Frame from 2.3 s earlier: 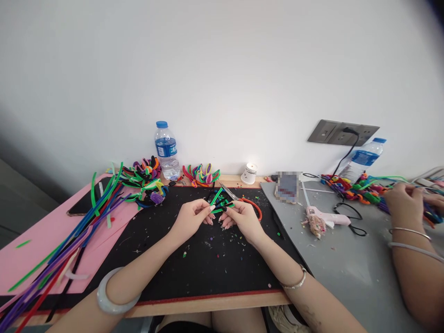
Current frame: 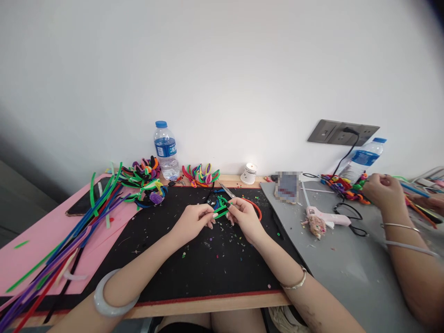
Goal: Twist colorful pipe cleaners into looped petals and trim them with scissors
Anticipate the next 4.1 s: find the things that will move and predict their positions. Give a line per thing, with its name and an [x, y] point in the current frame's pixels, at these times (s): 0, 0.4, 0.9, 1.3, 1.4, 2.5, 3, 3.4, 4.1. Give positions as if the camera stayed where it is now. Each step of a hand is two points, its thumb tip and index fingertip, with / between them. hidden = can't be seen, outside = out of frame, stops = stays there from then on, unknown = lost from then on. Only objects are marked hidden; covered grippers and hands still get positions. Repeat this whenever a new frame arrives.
left hand: [216, 214]/[215, 221] [213, 209]/[214, 214] [217, 217]/[222, 208] [216, 216]/[221, 213] [216, 216]/[220, 213] [215, 215]/[218, 209] [209, 205]/[212, 195] [217, 219]/[222, 215] [218, 218]/[216, 228]
right hand: [228, 204]/[229, 207] [230, 203]/[231, 208] [232, 203]/[233, 206] [230, 204]/[231, 209] [230, 204]/[232, 209] [231, 203]/[232, 208] [234, 200]/[235, 205] [221, 213]/[222, 215] [226, 208]/[224, 213]

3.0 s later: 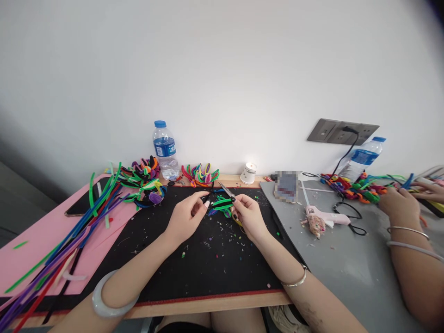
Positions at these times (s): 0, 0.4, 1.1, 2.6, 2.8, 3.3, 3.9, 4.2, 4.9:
short green pipe cleaner: [222, 203] [217, 214] [216, 219] [213, 227] [212, 230] [215, 218] [220, 215] [220, 214] [211, 201]
left hand: [208, 205]/[211, 195] [217, 219]/[221, 215] [217, 218]/[216, 228] [220, 219]/[217, 232] [221, 220]/[215, 233] [219, 221]/[222, 211] [218, 216]/[221, 222] [221, 217]/[220, 226] [211, 202]/[211, 206]
right hand: [233, 199]/[234, 205] [220, 212]/[221, 215] [225, 208]/[224, 213] [223, 214]/[227, 225] [222, 216]/[227, 227] [226, 208]/[229, 220] [224, 210]/[228, 221] [224, 212]/[230, 223] [242, 208]/[244, 202]

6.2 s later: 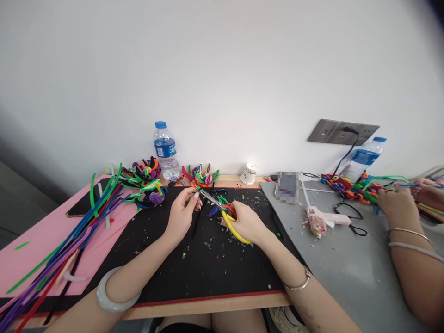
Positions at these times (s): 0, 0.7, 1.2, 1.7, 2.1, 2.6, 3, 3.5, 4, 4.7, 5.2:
short green pipe cleaner: [197, 192] [200, 194] [199, 203] [199, 202] [195, 200] [202, 194] [201, 196] [200, 203] [197, 218] [198, 200] [198, 204]
left hand: [199, 195]/[200, 194] [202, 197]/[203, 197] [203, 199]/[202, 202] [201, 200]/[200, 203] [202, 200]/[199, 195] [198, 200]/[202, 198] [199, 199]/[202, 199] [201, 205]/[201, 205] [200, 219]/[197, 220] [203, 199]/[204, 202] [204, 200]/[205, 202]
right hand: [222, 221]/[233, 216] [221, 221]/[233, 221] [225, 222]/[237, 222] [225, 222]/[237, 223] [223, 220]/[233, 225] [223, 219]/[233, 225] [224, 221]/[235, 224] [227, 223]/[239, 221] [226, 229]/[228, 216] [225, 221]/[235, 217] [222, 224]/[230, 210]

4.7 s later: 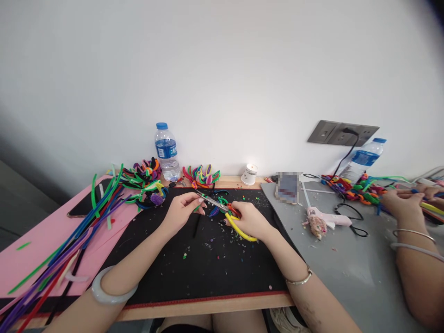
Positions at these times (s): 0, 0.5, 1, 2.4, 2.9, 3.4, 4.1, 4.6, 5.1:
right hand: [225, 222]/[236, 218] [223, 224]/[230, 211] [222, 223]/[232, 214] [223, 223]/[233, 215] [225, 223]/[236, 219] [224, 223]/[235, 217] [222, 222]/[233, 219] [227, 217]/[236, 211] [225, 221]/[234, 211]

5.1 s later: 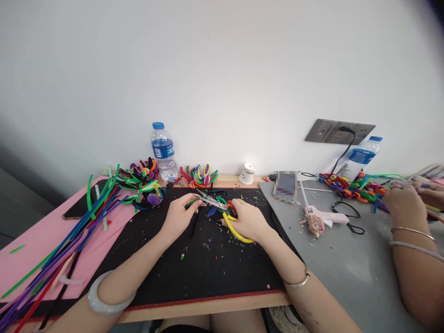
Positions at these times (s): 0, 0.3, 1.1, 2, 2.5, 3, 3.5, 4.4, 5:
short green pipe cleaner: [192, 203] [193, 204] [204, 198] [212, 211] [219, 215] [218, 210] [219, 211] [215, 218] [215, 219]
scissors with red and yellow handles: [227, 209] [226, 211] [238, 199] [244, 202] stops
left hand: [202, 201]/[205, 203] [203, 203]/[206, 206] [203, 200]/[204, 200] [213, 210]/[209, 211] [217, 216]/[217, 219] [213, 212]/[215, 217] [215, 214]/[216, 219] stops
right hand: [222, 221]/[232, 210] [222, 221]/[232, 214] [238, 204]/[246, 204] [222, 213]/[224, 222] [224, 211]/[223, 215] [223, 213]/[220, 214] [222, 214]/[225, 217] [221, 218]/[225, 220] [222, 220]/[225, 220]

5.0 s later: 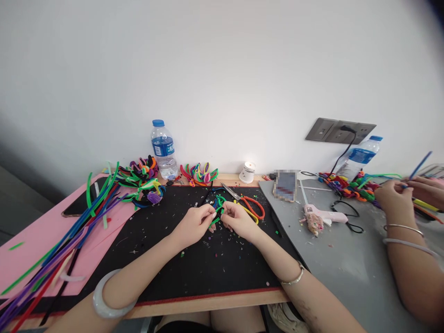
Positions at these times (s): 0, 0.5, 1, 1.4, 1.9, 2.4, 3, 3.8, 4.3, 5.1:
short green pipe cleaner: [216, 217] [219, 218] [219, 216] [223, 214] [225, 209] [224, 212] [220, 210] [229, 197] [226, 200] [226, 200]
left hand: [216, 215]/[217, 219] [218, 218]/[218, 225] [219, 215]/[216, 224] [220, 219]/[216, 229] [219, 219]/[215, 229] [219, 219]/[215, 229] [215, 213]/[210, 223] [211, 207]/[203, 218] [212, 209]/[206, 218] [187, 192]/[187, 196]
right hand: [222, 218]/[226, 218] [221, 210]/[225, 226] [224, 209]/[228, 222] [222, 208]/[230, 224] [220, 212]/[225, 224] [220, 214]/[225, 225] [229, 206]/[233, 218] [239, 198]/[239, 205] [236, 203]/[236, 208] [236, 201]/[236, 207]

